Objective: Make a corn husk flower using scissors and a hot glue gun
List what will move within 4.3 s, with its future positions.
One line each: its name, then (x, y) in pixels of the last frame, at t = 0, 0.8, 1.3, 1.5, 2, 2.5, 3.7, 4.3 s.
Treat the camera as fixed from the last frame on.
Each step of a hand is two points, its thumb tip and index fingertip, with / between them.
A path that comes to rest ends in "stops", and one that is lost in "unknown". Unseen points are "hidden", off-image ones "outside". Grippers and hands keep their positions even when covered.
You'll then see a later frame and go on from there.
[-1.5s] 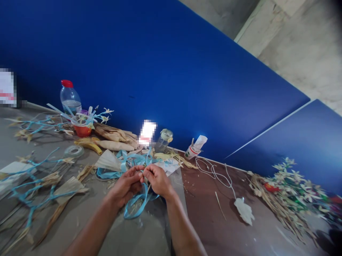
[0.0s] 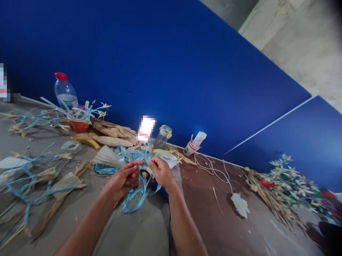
small folded corn husk piece: (146, 169) (133, 163) (135, 164) (137, 164) (138, 165) (143, 164) (139, 157) (139, 157)
left hand: (139, 167)/(143, 163) (134, 163)/(135, 160) (134, 164)/(135, 161) (136, 165)/(136, 162) (137, 166)/(138, 163) (142, 169)/(143, 164) (137, 165)/(138, 161) (137, 165)/(137, 161)
right hand: (149, 163)/(150, 168) (141, 181)/(140, 185) (142, 171)/(140, 176) (138, 170)/(142, 173) (143, 168)/(141, 171) (147, 159)/(147, 162) (144, 183)/(140, 185) (141, 189)/(140, 192)

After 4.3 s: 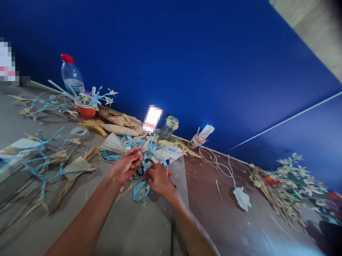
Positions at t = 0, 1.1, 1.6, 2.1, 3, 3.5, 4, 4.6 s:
small folded corn husk piece: (145, 146) (153, 150) (150, 153) (152, 155) (148, 150) (142, 145) (165, 168) (167, 173)
tangled light blue ribbon: (140, 162) (137, 158) (137, 158) (137, 158) (137, 158) (137, 158) (132, 152) (126, 149)
fan-shaped pale corn husk: (113, 144) (113, 144) (113, 144) (113, 144) (113, 144) (113, 144) (113, 144) (124, 135)
left hand: (143, 153)/(143, 149) (149, 157)/(149, 154) (149, 157)/(149, 155) (151, 158)/(151, 156) (149, 153)/(145, 156) (143, 149)/(141, 152) (157, 174)/(159, 174) (158, 177)/(161, 177)
right hand: (146, 177)/(145, 179) (156, 157)/(152, 157) (155, 155)/(153, 151) (154, 155)/(158, 143) (153, 155)/(150, 152) (151, 160)/(148, 163) (133, 165)/(128, 164) (130, 154)/(128, 150)

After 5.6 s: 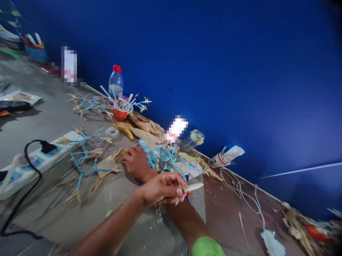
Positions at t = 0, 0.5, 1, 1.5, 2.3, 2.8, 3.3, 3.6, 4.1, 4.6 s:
small folded corn husk piece: (193, 187) (196, 190) (191, 185) (186, 179) (172, 154) (173, 157) (172, 156) (174, 158) (174, 161) (173, 161)
tangled light blue ribbon: (159, 159) (156, 157) (157, 156) (155, 157) (162, 168) stops
thin corn husk strip: hidden hidden hidden (156, 140) (191, 152) (185, 154) (184, 159) (176, 164) (174, 166) (173, 168)
left hand: (183, 192)/(185, 191) (186, 195)/(187, 194) (181, 190)/(183, 189) (179, 184)/(179, 184) (171, 161)/(170, 159) (175, 164)/(171, 160) (173, 164)/(169, 161) (175, 165)/(169, 161) (176, 170)/(171, 162) (178, 168)/(170, 161)
right hand: (124, 160)/(124, 161) (142, 157)/(140, 159) (137, 152)/(133, 152) (167, 137)/(164, 137) (204, 140)/(202, 150) (176, 162)/(176, 158) (176, 165)/(174, 161) (175, 170)/(175, 156) (172, 170)/(176, 155) (170, 172)/(173, 160)

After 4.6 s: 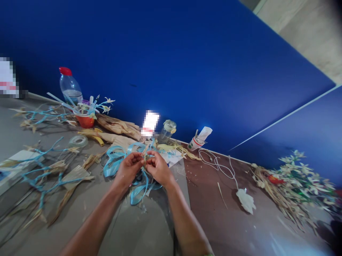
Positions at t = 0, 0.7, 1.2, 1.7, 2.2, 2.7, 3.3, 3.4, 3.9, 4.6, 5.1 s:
small folded corn husk piece: (145, 155) (144, 155) (143, 156) (145, 156) (146, 158) (146, 160) (135, 152) (137, 152) (146, 159) stops
thin corn husk strip: (146, 161) (146, 160) (146, 162) (146, 163) (146, 165) (146, 165) (187, 141) (181, 144) (147, 164) (150, 155) (151, 156)
left hand: (148, 160)/(143, 156) (147, 160)/(142, 156) (148, 162)/(143, 157) (148, 162)/(144, 157) (147, 162)/(144, 157) (146, 164)/(145, 161) (135, 158)/(133, 152) (137, 157)/(134, 154) (150, 163)/(143, 161) (145, 158)/(142, 161) (148, 161)/(145, 157)
right hand: (144, 165)/(146, 154) (147, 161)/(149, 153) (148, 163)/(148, 153) (147, 163)/(152, 155) (148, 163)/(152, 157) (148, 164)/(150, 160) (181, 148)/(183, 145) (167, 152)/(168, 149) (145, 156)/(145, 157) (149, 155)/(151, 159) (150, 154)/(152, 158)

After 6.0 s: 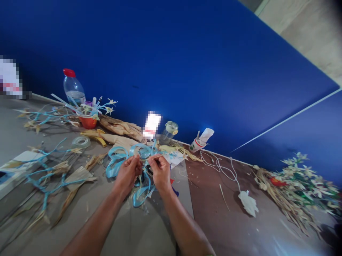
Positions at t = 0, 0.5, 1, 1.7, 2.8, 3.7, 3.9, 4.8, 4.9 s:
small folded corn husk piece: (137, 155) (141, 160) (138, 157) (137, 157) (146, 165) (146, 169) (147, 169) (146, 164) (147, 164)
thin corn husk strip: (151, 159) (146, 164) (149, 164) (149, 163) (153, 180) (154, 179) stops
left hand: (140, 154)/(139, 164) (145, 158)/(142, 160) (141, 156)/(140, 162) (145, 159)/(138, 151) (150, 168)/(148, 171) (151, 174)/(144, 178) (152, 173)/(143, 177) (152, 167)/(144, 172) (152, 167)/(145, 172)
right hand: (150, 159)/(149, 161) (149, 158)/(151, 162) (148, 161)/(146, 165) (146, 162)/(146, 166) (149, 161)/(150, 165) (146, 168)/(147, 169) (147, 167)/(148, 169) (148, 164)/(146, 164) (148, 163)/(148, 165)

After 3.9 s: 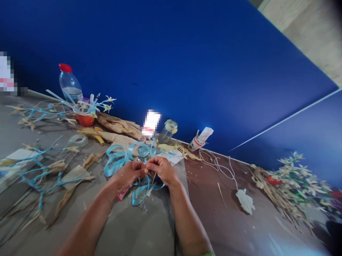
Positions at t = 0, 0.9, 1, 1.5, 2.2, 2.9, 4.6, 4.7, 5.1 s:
small folded corn husk piece: (145, 168) (145, 163) (145, 164) (147, 163) (144, 161) (139, 161) (139, 153) (140, 154) (138, 149)
black-handled scissors: (143, 173) (143, 173) (143, 173) (143, 173) (143, 173) (143, 173) (141, 170) (147, 166) (148, 169)
left hand: (151, 172)/(142, 176) (151, 166)/(143, 171) (151, 166)/(144, 171) (148, 167)/(147, 172) (146, 163)/(144, 167) (140, 160)/(136, 163) (140, 159)/(139, 159) stops
right hand: (145, 166)/(147, 168) (147, 163)/(145, 163) (147, 162)/(147, 164) (149, 158)/(148, 165) (152, 156)/(148, 158) (149, 170)/(147, 166) (141, 169)/(139, 158) (145, 164)/(144, 157) (149, 171)/(142, 164)

